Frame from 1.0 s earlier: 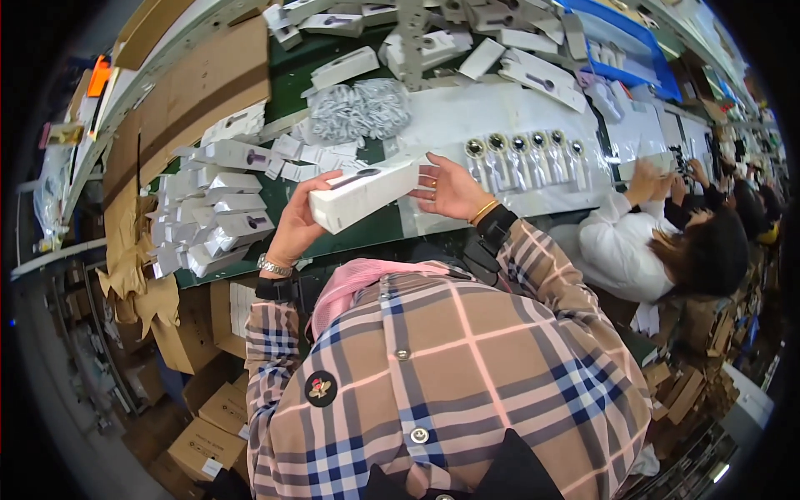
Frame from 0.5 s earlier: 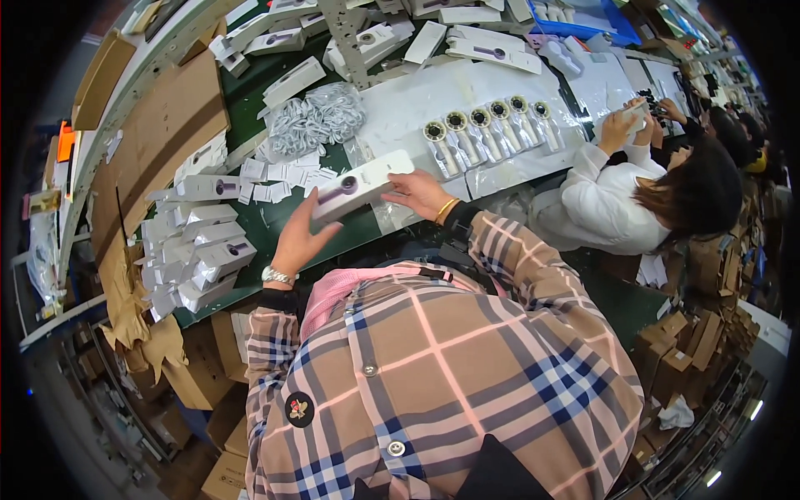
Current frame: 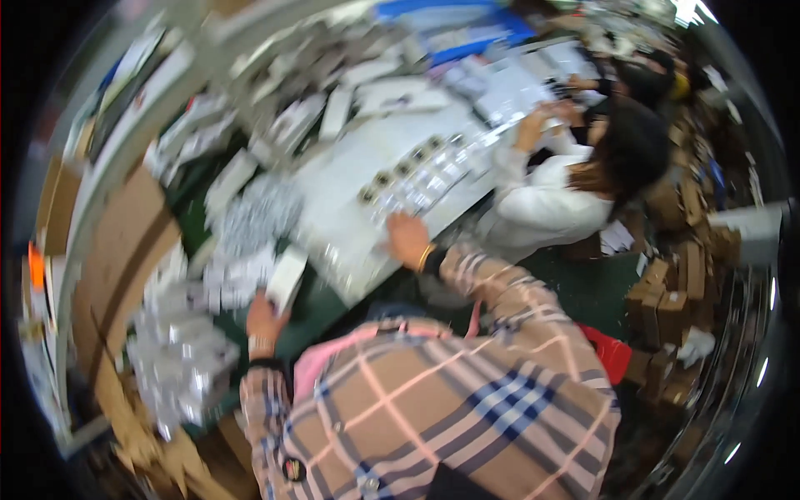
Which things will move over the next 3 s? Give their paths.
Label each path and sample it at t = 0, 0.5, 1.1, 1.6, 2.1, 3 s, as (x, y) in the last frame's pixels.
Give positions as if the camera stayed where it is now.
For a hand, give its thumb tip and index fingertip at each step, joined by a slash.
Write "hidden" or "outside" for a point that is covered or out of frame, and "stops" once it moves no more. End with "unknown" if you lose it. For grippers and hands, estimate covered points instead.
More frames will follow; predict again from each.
white product box with purple device picture: (285, 279) (288, 293) (295, 296) (307, 298) (299, 312) (289, 312)
plastic-wrapped white handheld device with round gold head: (379, 210) (368, 213) (367, 224) (326, 264) (317, 282) (293, 291)
left hand: (288, 315)/(269, 299) (293, 325)/(272, 304) (300, 330)/(275, 314) (304, 334)/(279, 309) (297, 344)/(275, 319) (299, 334)/(275, 302)
right hand: (381, 245)/(385, 231) (363, 238)/(360, 232) (367, 206)/(351, 205) (337, 271)/(312, 257) (326, 300)/(306, 278) (285, 251)/(291, 244)

